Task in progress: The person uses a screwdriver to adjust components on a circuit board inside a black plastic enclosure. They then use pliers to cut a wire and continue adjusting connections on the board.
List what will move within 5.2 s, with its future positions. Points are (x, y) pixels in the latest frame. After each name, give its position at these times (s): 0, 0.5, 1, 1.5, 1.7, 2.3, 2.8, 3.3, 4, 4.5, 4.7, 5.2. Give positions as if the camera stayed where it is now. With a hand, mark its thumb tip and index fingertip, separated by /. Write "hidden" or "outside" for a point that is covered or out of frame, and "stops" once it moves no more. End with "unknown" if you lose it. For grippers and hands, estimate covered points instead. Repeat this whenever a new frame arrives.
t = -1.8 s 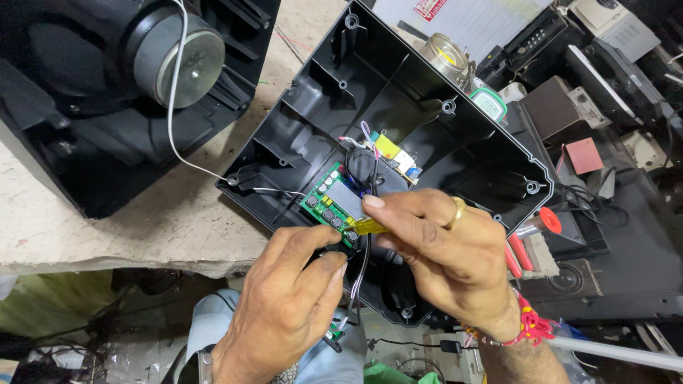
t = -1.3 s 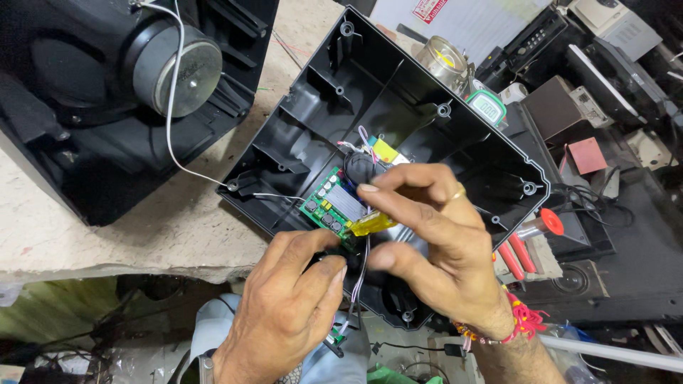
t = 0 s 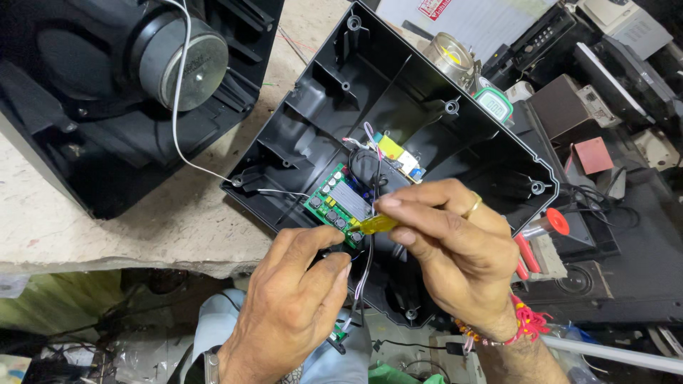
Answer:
yellow-handled screwdriver: (378, 224) (381, 227) (381, 217) (382, 222) (379, 228) (427, 267) hidden hidden hidden hidden hidden hidden
black plastic enclosure with circuit boards: (386, 160) (386, 160) (386, 160) (386, 160) (386, 160) (386, 160) (386, 160) (386, 160) (390, 171) (391, 174) (392, 174) (378, 163)
left hand: (345, 276)/(346, 254) (345, 275)/(347, 255) (346, 277)/(348, 255) (347, 276)/(347, 253) (347, 276)/(348, 256) (351, 271)/(351, 255) (348, 271)/(348, 254) (348, 273)/(347, 258) (350, 272)/(349, 259) (357, 265)/(354, 259) (353, 266)/(349, 261) (329, 269)/(330, 251)
right hand: (388, 233)/(386, 198) (391, 236)/(391, 199) (396, 231)/(392, 194) (391, 227)/(392, 195) (384, 240)/(387, 203) (417, 259)/(407, 240) (367, 264)/(369, 251) (365, 261)/(369, 252) (398, 270)/(393, 223) (384, 279)/(387, 263) (369, 274)/(367, 254) (347, 262)/(343, 247)

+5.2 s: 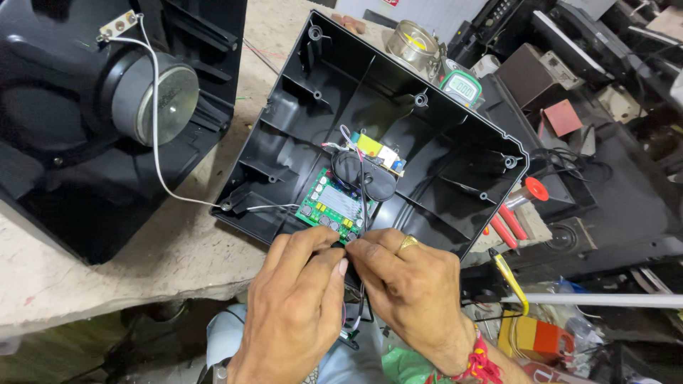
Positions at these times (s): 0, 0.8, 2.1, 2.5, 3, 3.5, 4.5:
black plastic enclosure with circuit boards: (368, 160) (337, 160) (381, 170) (375, 167) (353, 163) (356, 146) (328, 154)
left hand: (340, 268)/(339, 251) (324, 261)/(324, 251) (340, 260)/(338, 243) (291, 262)/(291, 251) (288, 255)/(276, 262) (297, 267)/(301, 241) (283, 266)/(292, 243)
right hand: (355, 259)/(350, 245) (517, 226)/(520, 208) (353, 250)/(354, 229) (352, 240)/(358, 227) (364, 228)/(371, 218) (367, 233)/(376, 217) (340, 237)/(343, 228)

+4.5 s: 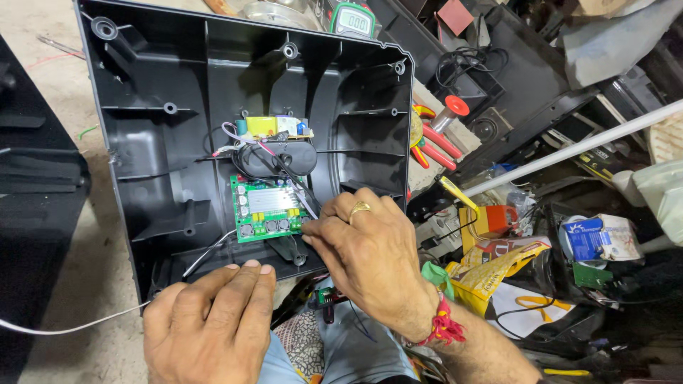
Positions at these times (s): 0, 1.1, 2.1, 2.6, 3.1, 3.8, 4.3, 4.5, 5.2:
black plastic enclosure with circuit boards: (256, 155) (247, 156) (250, 154) (250, 154) (253, 153) (276, 150) (298, 150) stops
thin dark wire: hidden (298, 313) (294, 312) (295, 310) (298, 311) (322, 329) (327, 345) (328, 347) (323, 341)
left hand: (264, 296)/(263, 269) (256, 300)/(265, 272) (256, 294)/(264, 272) (256, 292)/(263, 270) (264, 280)/(268, 270) (280, 286)/(288, 267) (296, 288)/(300, 270) (296, 288)/(300, 270) (292, 285)/(295, 266)
right hand: (311, 239)/(310, 229) (306, 239)/(318, 230) (308, 241)/(328, 228) (304, 239)/(322, 229) (307, 235)/(318, 224) (320, 230)/(323, 216) (324, 232)/(332, 213) (325, 234)/(331, 211) (351, 231)/(352, 220)

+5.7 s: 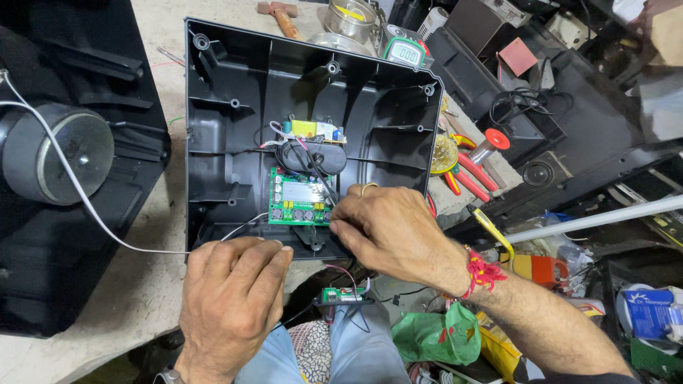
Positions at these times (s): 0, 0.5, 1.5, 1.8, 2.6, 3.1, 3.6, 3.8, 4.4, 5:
black plastic enclosure with circuit boards: (307, 147) (312, 146) (311, 144) (305, 143) (303, 141) (293, 138) stops
thin dark wire: (298, 314) (300, 311) (305, 294) (298, 289) (295, 288) (288, 280) (291, 286) (294, 286) (295, 282) (297, 275)
left hand: (284, 268)/(287, 247) (290, 256)/(311, 210) (292, 249)/(311, 221) (290, 248)/(308, 223) (285, 236)/(302, 195) (285, 241)/(285, 209) (283, 239)/(281, 215) (281, 237)/(281, 215) (280, 237)/(278, 215) (282, 241)/(276, 219)
right hand: (336, 229)/(341, 223) (339, 226)/(336, 215) (336, 235)/(335, 224) (331, 238)/(328, 227) (334, 233)/(339, 227) (319, 231)/(329, 227) (318, 231)/(327, 228) (316, 230)/(327, 225) (316, 228)/(331, 222) (315, 224)/(333, 222)

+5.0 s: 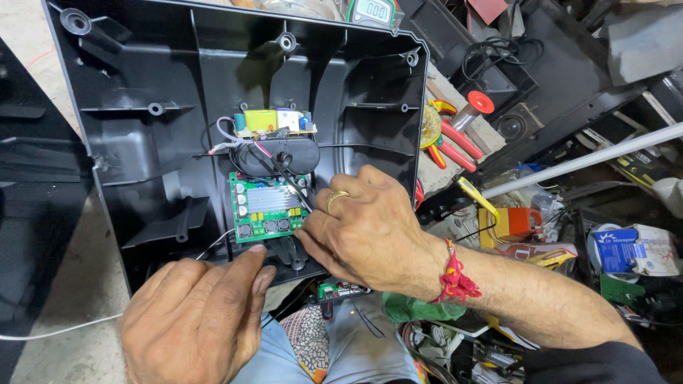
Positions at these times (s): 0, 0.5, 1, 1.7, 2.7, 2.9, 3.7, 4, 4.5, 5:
black plastic enclosure with circuit boards: (254, 141) (269, 144) (282, 147) (284, 156) (288, 156) (289, 155) (287, 157) (286, 157) (290, 162) (292, 153)
thin dark wire: (290, 302) (297, 319) (311, 317) hidden hidden hidden hidden hidden hidden (299, 332)
left hand: (266, 268)/(255, 247) (270, 272)/(264, 259) (300, 288)/(275, 281) (362, 290)/(289, 278) (360, 271)/(290, 270) (362, 271)/(292, 270) (357, 272)/(287, 270) (357, 274)/(288, 271) (310, 277)/(285, 267) (273, 253)/(288, 225)
right hand: (302, 238)/(323, 233) (305, 241)/(322, 230) (311, 237)/(317, 222) (315, 236)/(321, 224) (332, 242)/(329, 216) (349, 237)/(347, 220) (327, 231)/(336, 221) (326, 232)/(335, 221) (323, 237)/(334, 227) (322, 238)/(337, 227)

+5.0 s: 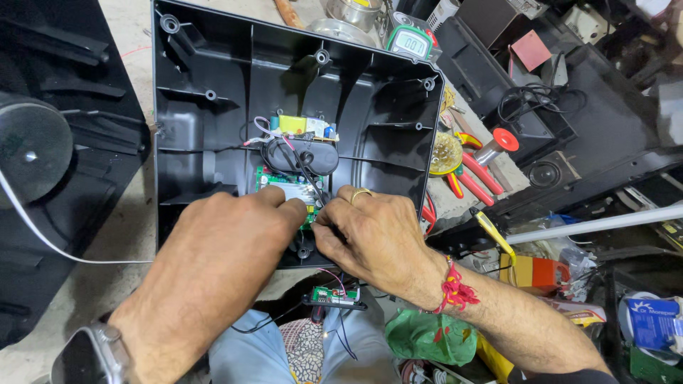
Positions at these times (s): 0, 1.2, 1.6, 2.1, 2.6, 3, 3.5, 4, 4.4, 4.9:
black plastic enclosure with circuit boards: (292, 144) (292, 144) (292, 144) (302, 152) (307, 157) (315, 162) stops
thin dark wire: (280, 316) (276, 326) (274, 331) (323, 293) (312, 295) (313, 300) (311, 303) stops
left hand: (269, 236)/(287, 214) (294, 216)/(299, 209) (299, 214)/(303, 210) (301, 223)/(312, 220) (283, 236)/(314, 219) (294, 251)/(320, 228) (286, 242)/(324, 226) (293, 245)/(325, 225) (291, 246)/(313, 225) (291, 249)/(317, 227)
right hand: (317, 233)/(333, 225) (321, 229)/(332, 223) (323, 227)/(335, 223) (385, 209)/(378, 202) (395, 209)/(388, 200) (373, 215)/(368, 208) (330, 241)/(331, 224) (332, 236)/(333, 225) (335, 228)/(340, 218) (335, 235)/(335, 226)

